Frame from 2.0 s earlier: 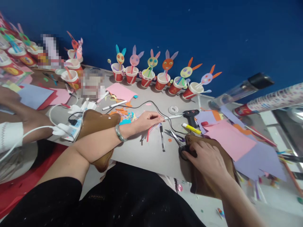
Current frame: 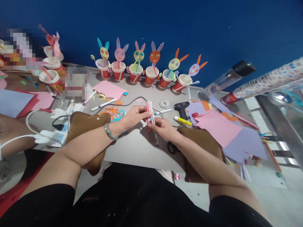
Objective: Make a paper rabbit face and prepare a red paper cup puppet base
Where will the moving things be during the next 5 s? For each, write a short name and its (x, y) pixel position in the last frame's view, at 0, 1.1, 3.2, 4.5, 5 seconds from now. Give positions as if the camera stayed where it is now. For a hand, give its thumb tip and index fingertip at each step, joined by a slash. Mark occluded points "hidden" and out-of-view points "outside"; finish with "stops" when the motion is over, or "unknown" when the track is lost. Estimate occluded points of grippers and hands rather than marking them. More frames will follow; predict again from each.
bunch of pink and white straws: (151, 115) (144, 139) (140, 141) (139, 138) (139, 138)
red paper cup: hidden hidden outside (146, 113) (148, 115)
left hand: (154, 114)/(151, 116) (150, 137)/(147, 133) (145, 138)/(146, 133) (153, 120)/(149, 101) (157, 121)/(153, 113)

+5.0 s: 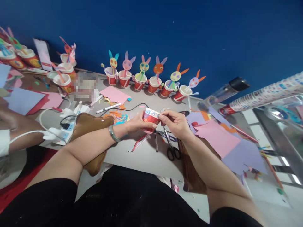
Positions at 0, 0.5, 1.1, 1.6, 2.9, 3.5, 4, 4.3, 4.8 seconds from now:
bunch of pink and white straws: (140, 142) (140, 142) (140, 142) (140, 142) (140, 142) (140, 142) (136, 143) (138, 136) (138, 136)
red paper cup: (151, 120) (148, 113) (151, 114) (145, 108) (147, 109) (145, 107) (141, 102) (144, 105) (148, 109)
left hand: (158, 126)/(155, 118) (152, 108)/(152, 114) (153, 112)/(155, 115) (147, 105)/(148, 109) (146, 103)/(151, 110) (144, 100)/(150, 109) (137, 96)/(145, 105) (142, 100)/(147, 109) (151, 106)/(150, 111)
right hand: (158, 116)/(159, 119) (162, 116)/(163, 111) (155, 124)/(157, 127) (153, 132)/(152, 135) (234, 201)/(254, 214) (161, 146)/(163, 146) (140, 142)/(138, 141) (166, 136)/(164, 136) (170, 139)/(169, 135)

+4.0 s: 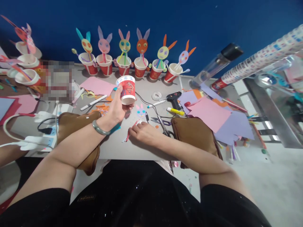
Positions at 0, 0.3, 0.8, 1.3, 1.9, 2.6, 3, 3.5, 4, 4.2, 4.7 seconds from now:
bunch of pink and white straws: (130, 134) (131, 127) stops
red paper cup: (126, 90) (131, 93) (136, 96) (137, 79) (133, 77) (136, 79) (137, 80) (136, 80) stops
small black thread snips: (160, 121) (160, 121) (157, 119) (160, 97) (148, 84) (150, 87) (149, 89) stops
left hand: (120, 83)/(132, 92) (127, 87)/(134, 97) (138, 93)/(138, 98) (140, 72)/(142, 81) (130, 68)/(140, 78) (133, 72)/(140, 80) (134, 73)/(141, 80) (133, 73)/(140, 81) (133, 72)/(140, 79) (134, 74)/(139, 80) (135, 75)/(139, 82)
right hand: (134, 132)/(132, 131) (160, 121)/(158, 122) (164, 123)/(163, 119) (164, 101)/(165, 102) (154, 90)/(148, 98) (148, 94)/(150, 100) (147, 95)/(147, 99) (146, 95)/(147, 100) (146, 93)/(149, 100) (146, 93)/(149, 100) (147, 95)/(151, 99)

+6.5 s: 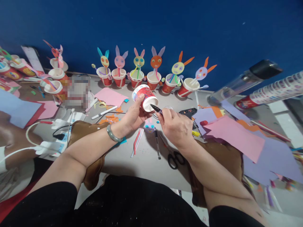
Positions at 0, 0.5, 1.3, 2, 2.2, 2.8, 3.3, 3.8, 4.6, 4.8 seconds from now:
red paper cup: (146, 98) (140, 95) (140, 96) (140, 97) (141, 96) (141, 96) (140, 94) (140, 95) (143, 98) (144, 97)
left hand: (145, 90)/(151, 99) (147, 94)/(146, 101) (150, 95)/(144, 102) (150, 95)/(145, 102) (150, 95)/(145, 100) (149, 95)/(145, 99) (147, 96)/(150, 98) (149, 96)/(149, 98) (141, 88)/(150, 99) (143, 90)/(152, 100)
right hand: (156, 113)/(162, 116) (153, 112)/(157, 118) (152, 111)/(156, 118) (154, 109)/(156, 119) (154, 112)/(159, 115) (154, 112)/(159, 115) (152, 109)/(155, 118) (155, 112)/(160, 113) (156, 113)/(158, 122) (155, 112)/(158, 122)

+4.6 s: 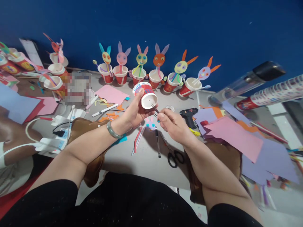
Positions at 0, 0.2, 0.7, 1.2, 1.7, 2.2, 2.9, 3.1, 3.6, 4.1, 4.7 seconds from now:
left hand: (144, 86)/(152, 97) (146, 88)/(154, 98) (146, 88)/(154, 98) (147, 89)/(154, 99) (148, 92)/(153, 99) (149, 92)/(152, 98) (149, 92)/(151, 97) (148, 93)/(151, 96) (148, 92)/(151, 96) (148, 92)/(151, 96) (145, 88)/(152, 96)
right hand: (159, 112)/(161, 121) (158, 110)/(160, 121) (158, 110)/(160, 120) (157, 108)/(158, 119) (156, 109)/(158, 119) (157, 107)/(158, 118) (156, 107)/(158, 118) (155, 111)/(158, 115) (154, 110)/(159, 117) stops

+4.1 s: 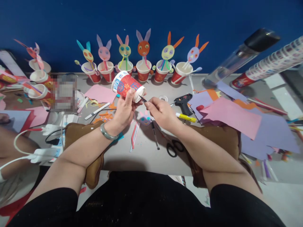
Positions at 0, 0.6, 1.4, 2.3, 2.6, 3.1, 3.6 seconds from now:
red paper cup: (128, 86) (129, 86) (131, 88) (132, 87) stops
right hand: (143, 101)/(149, 110) (142, 102)/(150, 111) (145, 104)/(148, 105) (146, 104)/(149, 103) (147, 105)/(149, 106) (148, 105)/(151, 109) (147, 104)/(150, 110)

